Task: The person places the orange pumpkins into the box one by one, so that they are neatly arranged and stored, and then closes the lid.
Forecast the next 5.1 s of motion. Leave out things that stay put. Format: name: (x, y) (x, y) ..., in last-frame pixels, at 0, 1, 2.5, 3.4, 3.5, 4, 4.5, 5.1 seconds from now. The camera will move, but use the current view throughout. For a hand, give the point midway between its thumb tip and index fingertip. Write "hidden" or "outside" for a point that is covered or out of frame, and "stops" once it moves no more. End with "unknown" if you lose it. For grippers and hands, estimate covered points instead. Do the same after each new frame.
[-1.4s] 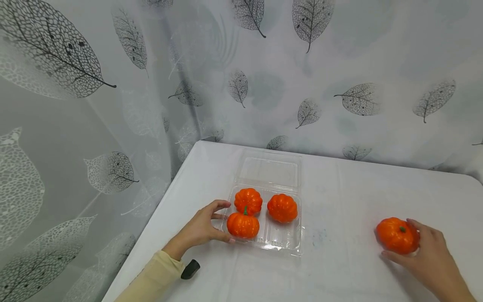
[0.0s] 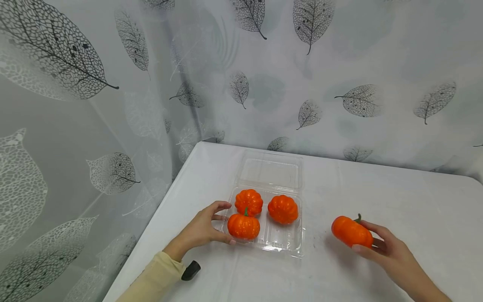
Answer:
small orange pumpkin: (352, 232) (307, 230) (281, 231) (281, 234) (281, 234) (282, 234) (277, 233) (277, 233)
left hand: (235, 222) (235, 222) (235, 223) (235, 223) (235, 223) (236, 221) (234, 220) (228, 184)
right hand: (360, 231) (319, 229) (286, 229) (283, 234) (283, 234) (284, 234) (285, 234) (293, 212)

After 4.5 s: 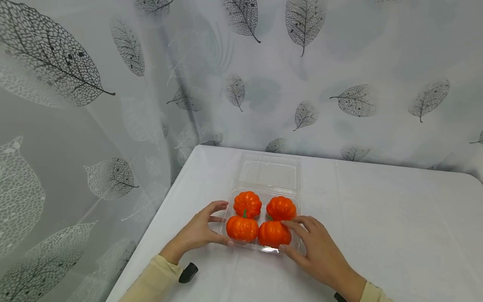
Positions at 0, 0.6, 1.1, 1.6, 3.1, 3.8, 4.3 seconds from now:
clear plastic box's hinged lid: (269, 174) (269, 174) (269, 174) (269, 174) (270, 163) (267, 169) (262, 204)
left hand: (232, 222) (225, 186) (221, 143) (219, 125) (223, 146) (219, 155) (219, 192)
right hand: (282, 235) (289, 213) (306, 163) (322, 142) (323, 159) (318, 169) (311, 203)

